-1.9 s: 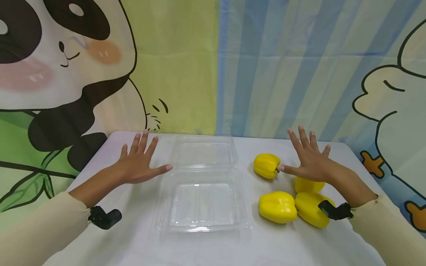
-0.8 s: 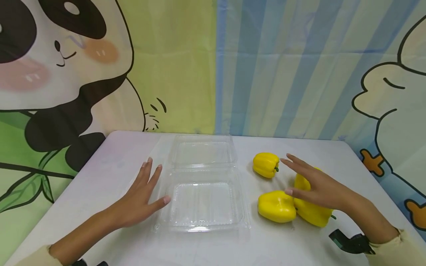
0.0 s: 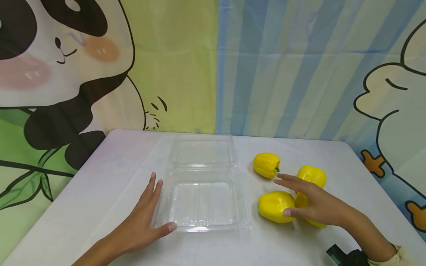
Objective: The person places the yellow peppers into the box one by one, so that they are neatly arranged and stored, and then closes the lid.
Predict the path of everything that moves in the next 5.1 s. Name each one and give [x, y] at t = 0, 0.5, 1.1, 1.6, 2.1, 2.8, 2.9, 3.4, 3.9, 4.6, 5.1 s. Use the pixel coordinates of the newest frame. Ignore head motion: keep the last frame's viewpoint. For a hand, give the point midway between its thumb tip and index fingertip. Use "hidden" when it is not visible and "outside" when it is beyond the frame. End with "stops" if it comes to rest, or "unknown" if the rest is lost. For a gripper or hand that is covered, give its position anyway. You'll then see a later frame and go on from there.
yellow bell pepper: [276, 207] [276, 207] [278, 208] [277, 208] [277, 207] [274, 202] [273, 202] [271, 196] [265, 194] [251, 191] [240, 192]
left hand: [166, 202] [168, 207] [173, 207] [174, 206] [176, 205] stops
right hand: [277, 197] [275, 203] [276, 206] [274, 206] [274, 204] [272, 199] [272, 198] [271, 193] [267, 190] [252, 188] [241, 189]

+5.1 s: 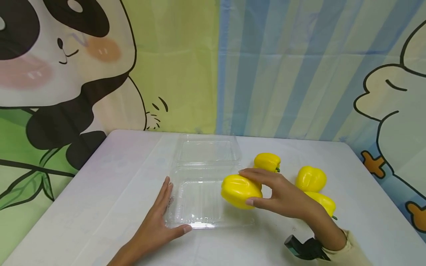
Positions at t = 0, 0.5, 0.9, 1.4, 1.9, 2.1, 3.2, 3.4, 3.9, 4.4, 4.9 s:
yellow bell pepper: [241, 191] [225, 197] [214, 199] [200, 205] [194, 205] [192, 205] [188, 208] stops
right hand: [242, 189] [225, 194] [212, 197] [197, 203] [190, 203] [188, 203] [183, 208] [183, 208] [184, 204] [193, 197] [207, 194]

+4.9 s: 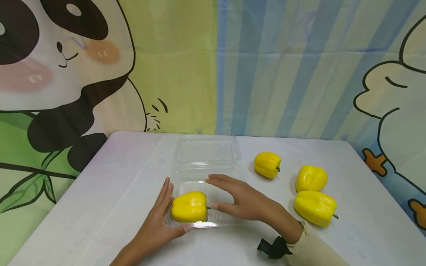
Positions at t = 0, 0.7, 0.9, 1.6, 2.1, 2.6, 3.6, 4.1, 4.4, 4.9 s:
right hand: [207, 194] [228, 196] [235, 194] [265, 196] [288, 200] [305, 204] [314, 208] stops

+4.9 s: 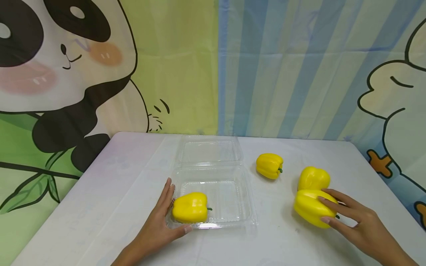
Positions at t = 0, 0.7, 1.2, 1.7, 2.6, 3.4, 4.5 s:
yellow bell pepper: [315, 208] [306, 205] [293, 203] [285, 203] [266, 205] [251, 204] [234, 203]
right hand: [319, 210] [311, 208] [299, 207] [291, 207] [272, 209] [258, 208] [240, 207]

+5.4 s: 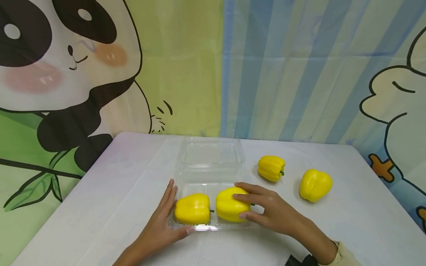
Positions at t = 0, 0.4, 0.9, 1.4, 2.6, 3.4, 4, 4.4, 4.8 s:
right hand: [236, 208] [233, 210] [230, 213] [228, 213] [230, 209] [237, 195] [249, 185] [261, 176] [267, 171]

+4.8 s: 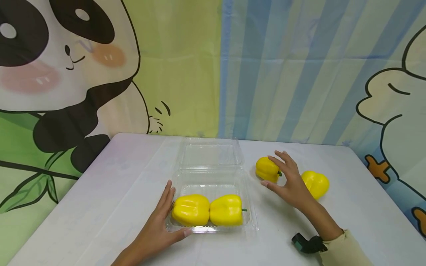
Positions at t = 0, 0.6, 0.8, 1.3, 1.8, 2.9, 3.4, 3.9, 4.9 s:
yellow bell pepper: [268, 170] [268, 170] [268, 170] [268, 170] [269, 170] [267, 167] [262, 164] [252, 162] [225, 173]
right hand: [265, 172] [266, 171] [265, 172] [268, 169] [268, 170] [268, 168] [263, 165] [253, 164] [226, 176]

